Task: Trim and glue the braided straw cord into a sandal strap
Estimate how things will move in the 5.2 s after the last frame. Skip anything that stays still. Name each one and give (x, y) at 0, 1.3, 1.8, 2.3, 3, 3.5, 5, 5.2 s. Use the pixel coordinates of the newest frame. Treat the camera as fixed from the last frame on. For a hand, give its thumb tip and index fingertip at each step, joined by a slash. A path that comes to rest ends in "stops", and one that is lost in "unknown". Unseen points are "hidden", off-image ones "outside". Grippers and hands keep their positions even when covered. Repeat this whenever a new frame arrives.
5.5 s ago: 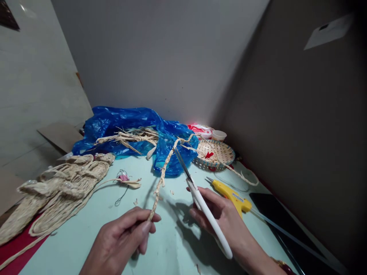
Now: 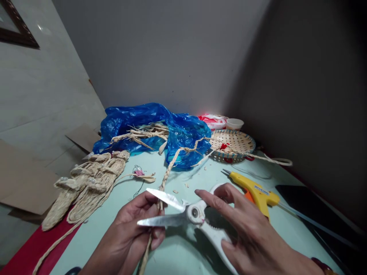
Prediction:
white-handled scissors: (196, 213) (199, 209) (201, 210) (199, 214) (213, 183) (210, 186) (203, 190) (196, 194)
braided straw cord: (162, 187) (166, 199) (167, 192) (167, 196) (167, 195) (161, 192) (178, 207) (183, 214)
left hand: (164, 205)/(161, 199) (169, 215)/(165, 197) (173, 218)/(165, 205) (177, 224)/(170, 214) (172, 215)/(166, 201) (162, 206)/(161, 198) (176, 218)/(169, 215) (178, 237)/(177, 229)
right hand: (230, 231)/(199, 195) (228, 211)/(205, 190) (227, 207)/(208, 192) (228, 211)/(209, 198) (238, 202)/(216, 184) (232, 206)/(211, 181) (183, 224)/(190, 204) (176, 243)/(185, 206)

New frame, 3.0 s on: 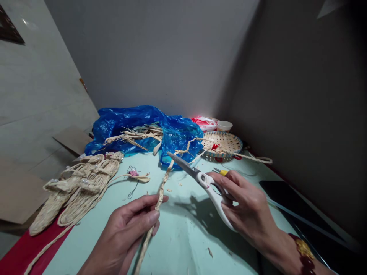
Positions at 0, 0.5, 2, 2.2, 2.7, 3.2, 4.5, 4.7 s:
white-handled scissors: (204, 180) (201, 183) (194, 186) (188, 189) (191, 186) (195, 187) (196, 179) (195, 182)
braided straw cord: (161, 192) (155, 189) (172, 203) (176, 208) (178, 213) (180, 215) (184, 212) (186, 218)
left hand: (166, 209)/(161, 198) (156, 201)/(155, 195) (170, 212)/(163, 211) (172, 230)/(170, 222) (166, 235)/(181, 232) (173, 232)/(184, 231) (176, 227)/(175, 250) (181, 230)/(180, 258)
right hand: (226, 196)/(207, 180) (221, 201)/(202, 178) (176, 216)/(183, 199) (169, 231)/(178, 201) (173, 227)/(182, 198) (175, 230)/(184, 199) (181, 207)/(186, 187) (178, 207)/(186, 185)

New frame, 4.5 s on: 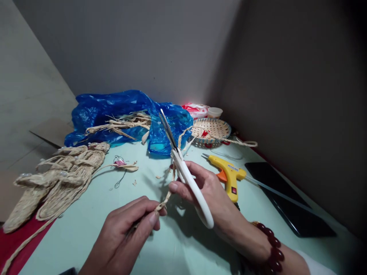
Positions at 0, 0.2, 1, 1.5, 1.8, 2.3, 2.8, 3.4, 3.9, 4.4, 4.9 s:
white-handled scissors: (181, 163) (181, 166) (183, 170) (187, 186) (188, 182) (183, 191) (183, 189) (188, 173) (184, 178) (184, 171) (174, 193)
braided straw cord: (169, 196) (171, 201) (147, 180) (137, 172) (142, 171) (150, 176) (154, 178) (142, 174) (149, 178) (168, 191) (150, 173)
left hand: (160, 210)/(160, 232) (166, 213)/(165, 238) (147, 193)/(152, 197) (134, 188)/(135, 182) (137, 191)/(142, 182) (144, 199)/(148, 187) (145, 197)/(146, 192) (137, 188)/(141, 187) (142, 191)/(146, 206) (164, 205)/(163, 224) (144, 193)/(141, 188)
right hand: (164, 191)/(172, 172) (162, 191)/(172, 170) (201, 182)/(186, 166) (214, 186)/(192, 167) (217, 180)/(193, 163) (209, 188)/(189, 169) (206, 184)/(189, 174) (195, 182)/(186, 177) (177, 195)/(176, 187) (162, 205)/(173, 176) (204, 201)/(183, 183)

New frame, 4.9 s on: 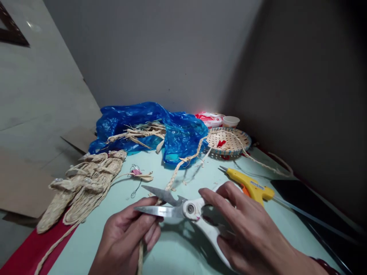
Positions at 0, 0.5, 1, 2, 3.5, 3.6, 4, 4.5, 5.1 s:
white-handled scissors: (192, 210) (197, 207) (199, 205) (200, 200) (195, 205) (196, 205) stops
braided straw cord: (169, 187) (169, 188) (169, 189) (159, 184) (166, 185) stops
right hand: (227, 224)/(202, 201) (225, 209)/(209, 192) (224, 204)/(209, 192) (228, 200)/(211, 189) (226, 222)/(200, 193) (228, 217)/(203, 190) (229, 213)/(205, 189) (227, 210)/(206, 191) (224, 206)/(206, 195)

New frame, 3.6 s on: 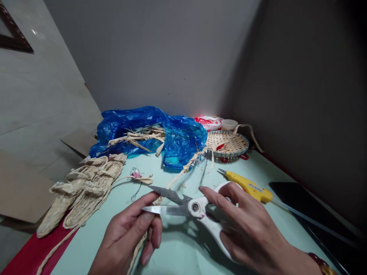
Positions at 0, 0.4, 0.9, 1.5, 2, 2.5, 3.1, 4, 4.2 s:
white-handled scissors: (196, 208) (198, 206) (197, 208) (198, 206) (212, 183) (203, 192) (210, 182) (200, 208) (200, 209)
braided straw cord: (167, 187) (169, 185) (168, 188) (169, 188) (188, 217) (197, 230) (186, 205) (168, 189) (168, 189)
right hand: (228, 220)/(203, 193) (228, 216)/(205, 191) (226, 213)/(205, 194) (223, 209)/(206, 198) (196, 207)/(202, 207) (188, 229)/(194, 196) (199, 205)/(202, 183) (231, 211)/(208, 191) (230, 210)/(209, 191)

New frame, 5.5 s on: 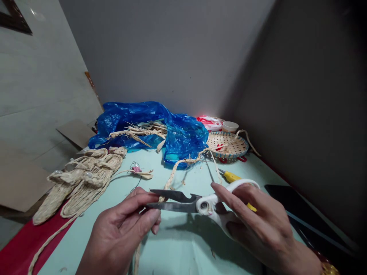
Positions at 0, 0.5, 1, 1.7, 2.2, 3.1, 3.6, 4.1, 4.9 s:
white-handled scissors: (205, 205) (218, 180) (226, 168) (200, 146) (190, 181) (193, 179) (194, 179) (191, 181) (208, 165)
braided straw cord: (167, 186) (171, 188) (202, 209) (176, 170) (163, 158) (168, 158) (168, 161) (170, 163) hidden
left hand: (169, 210)/(160, 199) (167, 204)/(160, 197) (194, 238)/(187, 255) (177, 181)/(178, 188) (159, 171)/(161, 171) (165, 175)/(166, 188) (166, 178)/(165, 186) (168, 182)/(167, 192) unknown
right hand: (232, 206)/(214, 186) (211, 192)/(211, 190) (210, 175)/(213, 179) (186, 160)/(189, 151) (216, 194)/(197, 170) (215, 185)/(201, 167) (217, 184)/(203, 170) (212, 184)/(200, 170) (196, 183)/(197, 179)

